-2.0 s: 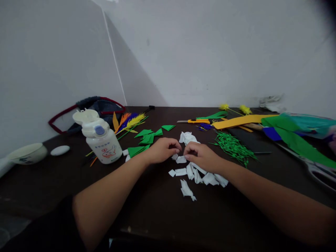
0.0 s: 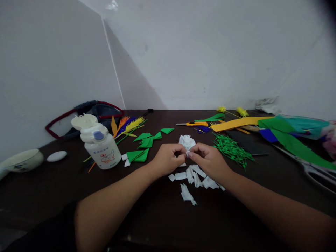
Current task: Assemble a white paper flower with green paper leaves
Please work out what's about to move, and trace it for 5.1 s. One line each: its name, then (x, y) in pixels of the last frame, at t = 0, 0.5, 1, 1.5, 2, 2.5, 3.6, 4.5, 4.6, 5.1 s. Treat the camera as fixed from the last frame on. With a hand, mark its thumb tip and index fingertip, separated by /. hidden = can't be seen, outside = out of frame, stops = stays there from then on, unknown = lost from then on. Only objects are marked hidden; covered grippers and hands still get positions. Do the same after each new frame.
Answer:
small white paper piece: (187, 153) (192, 150) (189, 153) (185, 149) (195, 147) (194, 149) hidden hidden hidden hidden
green paper triangle: (147, 143) (147, 143) (147, 143) (147, 143) (147, 143) (149, 139) (176, 153) (189, 141) (190, 146) (187, 148)
green paper triangle: hidden hidden hidden hidden hidden hidden (176, 143) (157, 145) stops
left hand: (184, 156)/(187, 159) (183, 157)/(177, 162) (190, 152)/(190, 157) (191, 151)/(189, 155) (181, 147)/(182, 150) (151, 144)/(147, 141) (172, 151)/(172, 152) (189, 143)/(186, 145) (189, 143)/(186, 147) (188, 145)/(182, 151)
right hand: (190, 154)/(189, 156) (194, 147)/(195, 151) (190, 153)/(190, 150) (192, 155)/(184, 148) (197, 146)/(199, 152) (197, 147)/(195, 150) (199, 145)/(201, 149) (195, 151)/(195, 153) (194, 152)/(194, 154) (201, 147)/(193, 144)

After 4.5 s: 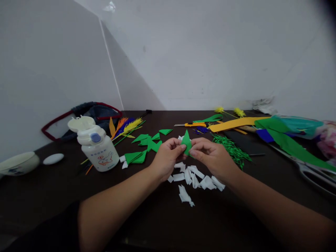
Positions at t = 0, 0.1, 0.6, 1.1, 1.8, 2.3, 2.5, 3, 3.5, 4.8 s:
green paper triangle: (186, 143) (188, 147) (185, 149) (185, 145) (185, 144) (186, 143) (186, 143) (188, 144) (189, 147) (193, 151)
left hand: (187, 145)/(183, 147) (187, 145)/(184, 148) (186, 147)/(180, 152) (189, 145)/(187, 151) (192, 150)/(186, 146) (189, 147)/(182, 146) (190, 147)/(183, 146) (192, 150)/(188, 149) (189, 151)/(190, 155) (199, 162)/(197, 157)
right hand: (192, 152)/(192, 154) (192, 153)/(192, 155) (199, 148)/(190, 146) (191, 154)/(191, 155) (194, 154)/(193, 151) (193, 153)/(191, 148) (193, 152)/(191, 148) (194, 152)/(193, 150) (192, 153)/(191, 149) (193, 152)/(199, 150)

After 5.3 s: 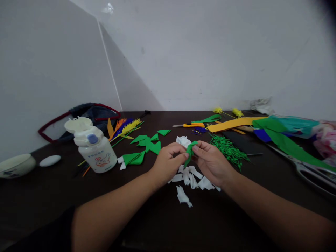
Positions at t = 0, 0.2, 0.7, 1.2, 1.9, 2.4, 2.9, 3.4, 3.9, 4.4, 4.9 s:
left hand: (189, 154)/(188, 160) (189, 152)/(188, 153) (188, 153)/(188, 157) (191, 157)/(194, 154) (190, 154)/(190, 157) (190, 155)/(192, 157) (192, 155)/(191, 158) (187, 153)/(187, 157) (193, 156)/(191, 159) (193, 157)/(192, 158) (187, 155)/(190, 162)
right hand: (193, 147)/(195, 150) (191, 149)/(193, 152) (190, 149)/(194, 151) (190, 150)/(196, 152) (193, 146)/(195, 147) (191, 149)/(194, 149) (192, 148)/(196, 149) (190, 153)/(188, 148) (190, 151)/(191, 150) (191, 149)/(195, 151) (190, 152)/(188, 150)

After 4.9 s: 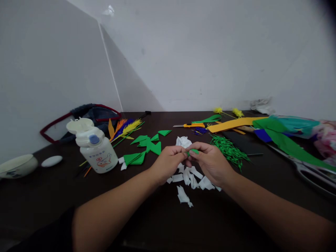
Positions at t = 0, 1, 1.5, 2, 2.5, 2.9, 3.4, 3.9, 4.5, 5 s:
green paper triangle: (192, 152) (193, 151) (187, 157) (181, 147) (187, 154) (184, 156) (186, 154) (186, 159) stops
left hand: (188, 155)/(191, 162) (186, 156)/(187, 163) (185, 159)/(185, 161) (177, 149)/(177, 155) (183, 157)/(183, 159) (183, 158)/(184, 159) (185, 157)/(186, 157) (184, 161)/(185, 162) (183, 157)/(183, 160) (184, 158)/(184, 160)
right hand: (190, 152)/(189, 150) (198, 142)/(195, 146) (192, 150)/(191, 157) (191, 148)/(193, 149) (189, 148)/(186, 155) (190, 157)/(188, 158) (190, 155)/(191, 160) (190, 159)/(187, 161) (190, 150)/(190, 161) (189, 155)/(192, 160)

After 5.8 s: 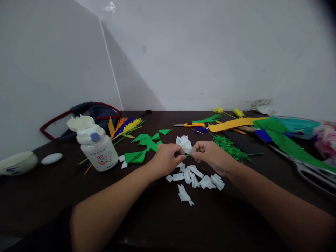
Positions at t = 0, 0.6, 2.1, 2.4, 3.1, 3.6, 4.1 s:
green paper triangle: (187, 155) (187, 155) (182, 154) (183, 151) (181, 147) (181, 143) (188, 151)
left hand: (185, 157)/(184, 158) (185, 157)/(184, 158) (191, 162)/(190, 152) (188, 153)/(188, 162) (187, 148)/(188, 156) (187, 145)/(182, 150) (187, 155)/(187, 156)

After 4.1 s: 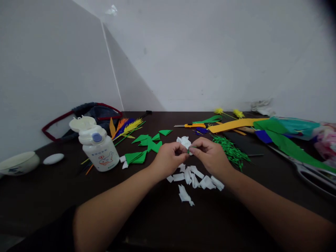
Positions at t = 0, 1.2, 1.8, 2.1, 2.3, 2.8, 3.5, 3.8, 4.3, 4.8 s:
left hand: (188, 155)/(187, 156) (187, 154)/(185, 155) (186, 147)/(186, 160) (186, 155)/(186, 154) (186, 153)/(185, 157) (190, 158)/(188, 157) (188, 150)/(189, 162) (186, 148)/(187, 165) (188, 154)/(186, 163) (189, 157)/(186, 160)
right hand: (191, 149)/(191, 151) (190, 152)/(189, 154) (191, 152)/(188, 154) (192, 152)/(190, 154) (191, 151)/(190, 155) (191, 151)/(193, 158) (191, 153)/(190, 157) (192, 151)/(190, 156) (191, 152)/(193, 159) (191, 152)/(196, 160)

